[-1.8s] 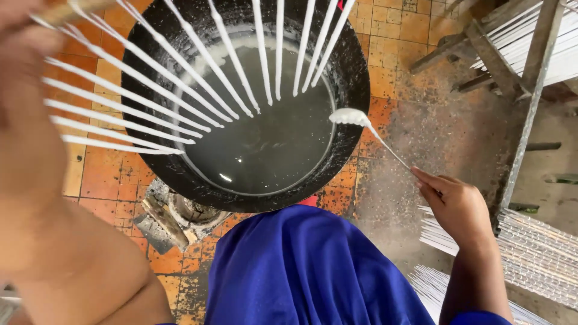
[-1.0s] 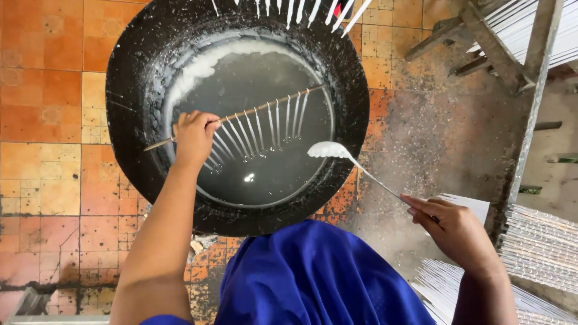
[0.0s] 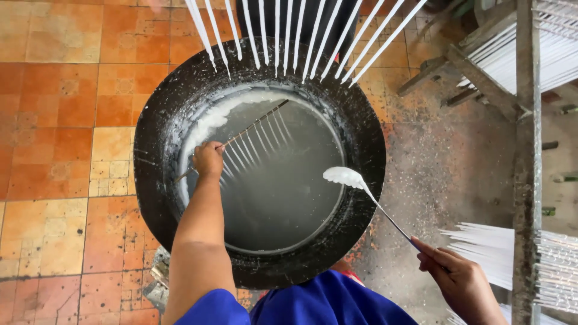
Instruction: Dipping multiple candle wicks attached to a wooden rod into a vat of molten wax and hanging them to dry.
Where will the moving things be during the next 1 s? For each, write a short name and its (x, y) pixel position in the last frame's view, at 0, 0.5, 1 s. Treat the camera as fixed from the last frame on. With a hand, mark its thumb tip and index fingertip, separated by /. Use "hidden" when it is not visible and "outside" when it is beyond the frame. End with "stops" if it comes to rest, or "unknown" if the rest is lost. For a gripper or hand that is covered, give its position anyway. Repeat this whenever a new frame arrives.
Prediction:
wooden rod with white candle wicks: (239, 144) (252, 151) (271, 171)
wax-coated metal ladle: (372, 197) (397, 195) (410, 196)
left hand: (221, 145)/(224, 148) (226, 155)/(226, 155) (233, 165)/(232, 170)
right hand: (423, 261)/(413, 239) (463, 251)/(449, 231) (493, 241)/(476, 222)

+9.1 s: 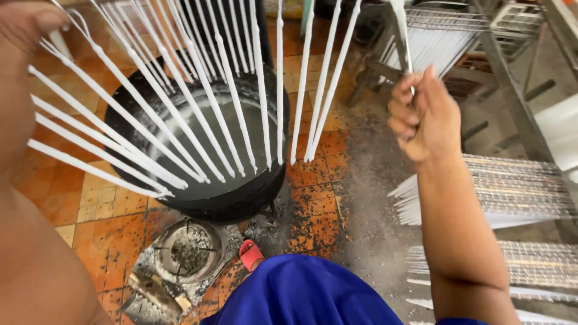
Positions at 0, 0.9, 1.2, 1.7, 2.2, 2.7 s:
wooden rod with white candle wicks: (194, 81) (356, 106) (352, 90) (360, 94) (361, 93) (385, 79)
wax-coated metal ladle: (404, 41) (525, 159) (521, 167) (529, 146) (554, 131) (568, 120)
left hand: (37, 3)/(57, 14) (373, 106)/(384, 81) (457, 176)/(481, 133) (403, 194)/(415, 164) (339, 187)/(340, 193) (294, 74)/(295, 32)
right hand: (430, 68)/(405, 88) (572, 78)/(548, 129) (577, 86)/(542, 137) (570, 87)/(566, 113) outside outside

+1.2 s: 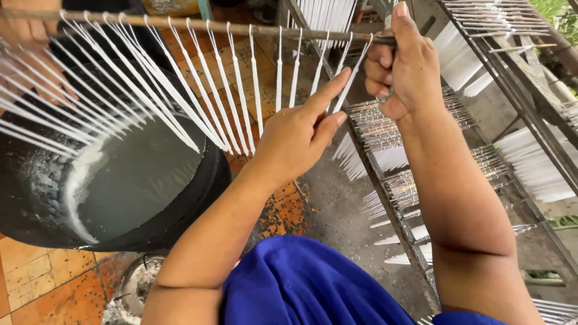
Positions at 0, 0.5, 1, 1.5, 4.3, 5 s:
wooden rod with white candle wicks: (217, 63) (228, 65) (234, 64) (259, 46) (49, 93) (57, 116)
wax-coated metal ladle: (387, 92) (387, 71) (401, 51) (414, 39) (155, 20) (198, 10)
left hand: (341, 117)/(347, 71) (318, 151)/(320, 120) (262, 166)/(268, 170) (142, 61)/(121, 14) unknown
right hand: (401, 4)/(392, 59) (398, 7)/(399, 31) outside/(414, 2) outside outside/(158, 10) (206, 20)/(210, 8)

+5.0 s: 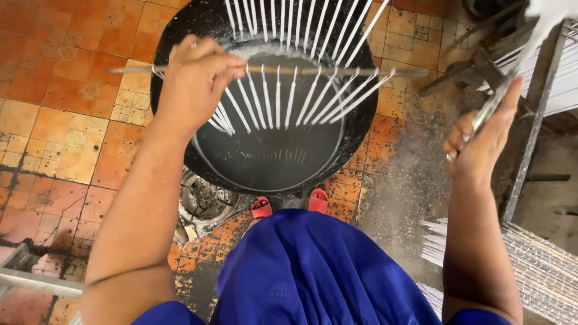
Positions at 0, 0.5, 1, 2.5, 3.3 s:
wooden rod with white candle wicks: (269, 86) (270, 99) (275, 96) (266, 59) (264, 77)
wax-coated metal ladle: (510, 77) (481, 117) (478, 125) (500, 108) (517, 99)
left hand: (242, 74)/(246, 67) (257, 84)/(259, 85) (266, 89)/(267, 89) (250, 45)/(254, 38) (246, 41)/(238, 41)
right hand: (516, 110)/(520, 74) (465, 157)/(464, 148) (444, 163)/(442, 151) (441, 169)/(481, 146) (475, 162)/(478, 134)

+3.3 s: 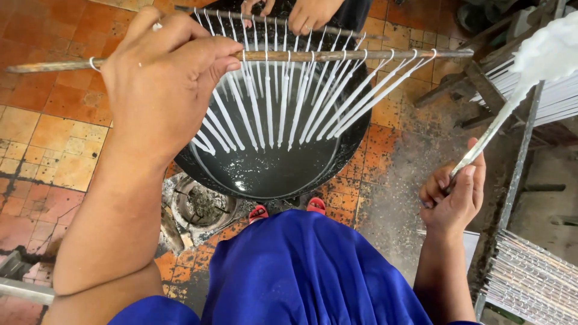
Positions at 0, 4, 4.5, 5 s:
wax-coated metal ladle: (510, 107) (283, 157) (320, 112) (319, 99)
right hand: (471, 168)/(473, 141) (305, 150)/(302, 152) (338, 118)/(342, 119) (347, 120)/(342, 119)

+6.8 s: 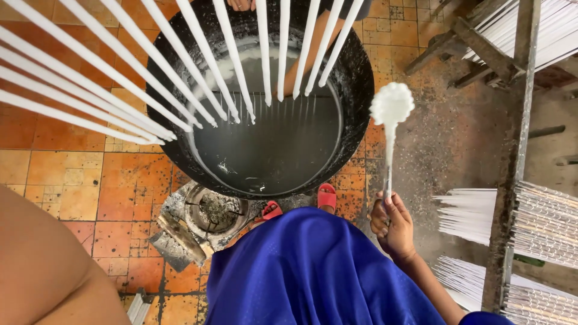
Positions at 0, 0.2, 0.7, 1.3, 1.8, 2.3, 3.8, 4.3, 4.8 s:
wooden rod with white candle wicks: (172, 54) (189, 47) (256, 98) (258, 117) (255, 104) (250, 101) (256, 75) (274, 102) (268, 110)
wax-coated metal ladle: (390, 144) (412, 141) (422, 142) (423, 124) (425, 114) (431, 122) (473, 98) (531, 11) outside
left hand: outside/(109, 22) (132, 0)/(133, 25) (221, 96)/(220, 88) (240, 111)/(243, 113) (243, 102)/(243, 103) (240, 100)/(242, 102) (227, 63)/(224, 55) (245, 91)/(242, 92) (235, 91)/(236, 88)
right hand: (387, 198)/(378, 193) (395, 192)/(386, 190) (402, 187)/(394, 193) (401, 175)/(401, 185) (402, 164)/(402, 172) (407, 171)/(411, 181) (421, 160)/(411, 151) (450, 83)/(443, 85) (471, 33)/(438, 44)

